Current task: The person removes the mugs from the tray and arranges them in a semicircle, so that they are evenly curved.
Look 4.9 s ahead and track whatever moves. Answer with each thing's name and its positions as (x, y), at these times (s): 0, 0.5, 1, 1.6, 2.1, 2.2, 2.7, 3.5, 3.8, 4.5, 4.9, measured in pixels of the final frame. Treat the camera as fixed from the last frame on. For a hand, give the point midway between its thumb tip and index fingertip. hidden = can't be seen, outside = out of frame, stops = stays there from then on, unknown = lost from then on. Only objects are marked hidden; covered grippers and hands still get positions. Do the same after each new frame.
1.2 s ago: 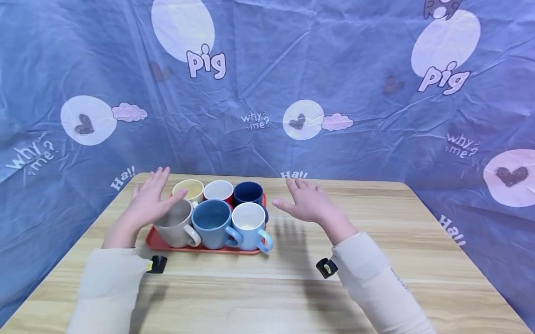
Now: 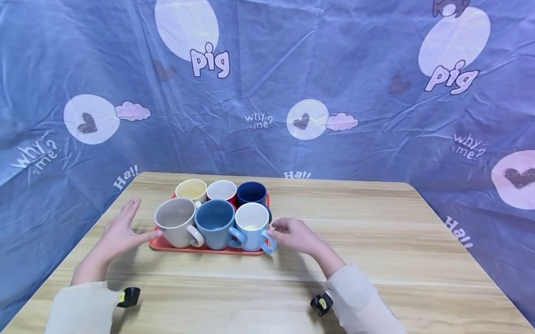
light blue mug with white interior: (252, 226) (252, 226) (252, 226) (253, 226) (253, 226) (252, 226) (252, 226) (253, 226) (253, 226) (259, 221) (270, 213)
left hand: (149, 216) (152, 228) (157, 235) (159, 238) (163, 236) unknown
right hand: (274, 231) (271, 237) (270, 239) (269, 240) (270, 241) (269, 241) (270, 240) (270, 241) (271, 241) (278, 238) (291, 230)

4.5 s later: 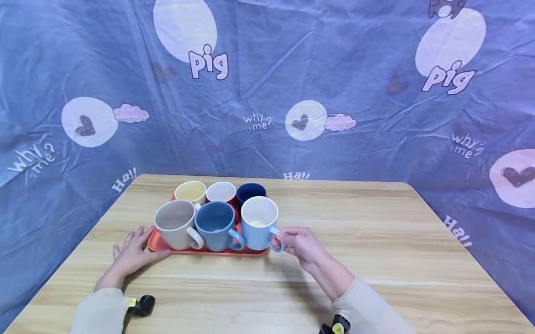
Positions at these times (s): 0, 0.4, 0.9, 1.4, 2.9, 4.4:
light blue mug with white interior: (259, 223) (270, 214) (293, 198) (311, 195) (301, 201) (301, 200)
right hand: (278, 239) (291, 231) (315, 214) (332, 209) (320, 211) (320, 210)

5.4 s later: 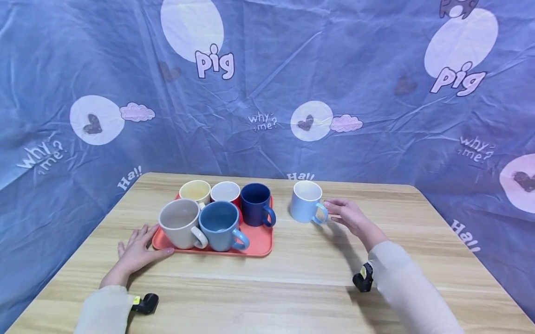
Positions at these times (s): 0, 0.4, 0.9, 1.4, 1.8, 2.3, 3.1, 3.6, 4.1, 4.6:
right hand: (332, 204) (333, 190) (313, 184) (288, 195) (275, 208) (256, 227) (241, 238) stops

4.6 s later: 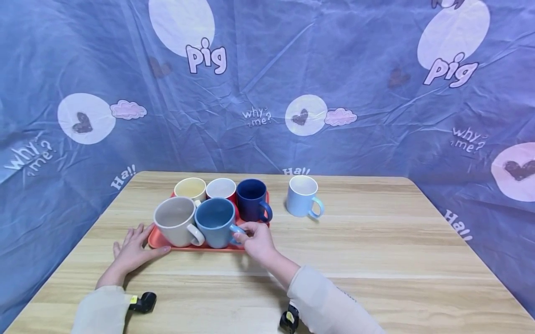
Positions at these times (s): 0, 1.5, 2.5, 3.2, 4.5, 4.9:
large steel-blue mug: (216, 223) (248, 198) (292, 198) (300, 210) (297, 215) (297, 215)
right hand: (237, 236) (275, 213) (318, 212) (325, 225) (322, 230) (322, 228)

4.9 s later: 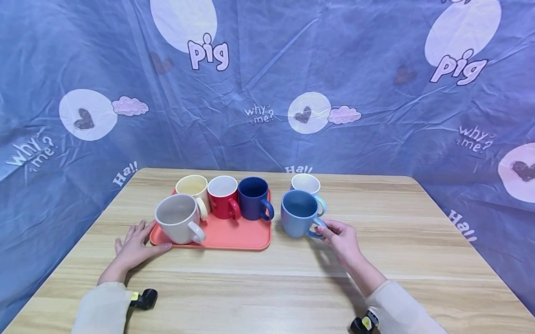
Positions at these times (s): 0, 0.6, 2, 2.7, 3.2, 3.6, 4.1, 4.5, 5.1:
right hand: (323, 227) (323, 227) (288, 188) (231, 212) (207, 225) (193, 231) (193, 235) stops

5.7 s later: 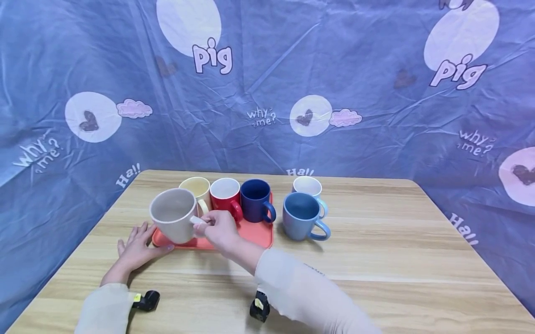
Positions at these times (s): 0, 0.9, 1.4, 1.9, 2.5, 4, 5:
large grey mug: (175, 216) (223, 161) (270, 140) (307, 134) (337, 145) (335, 185) (335, 189)
right hand: (197, 228) (248, 171) (291, 151) (327, 143) (356, 154) (352, 195) (352, 201)

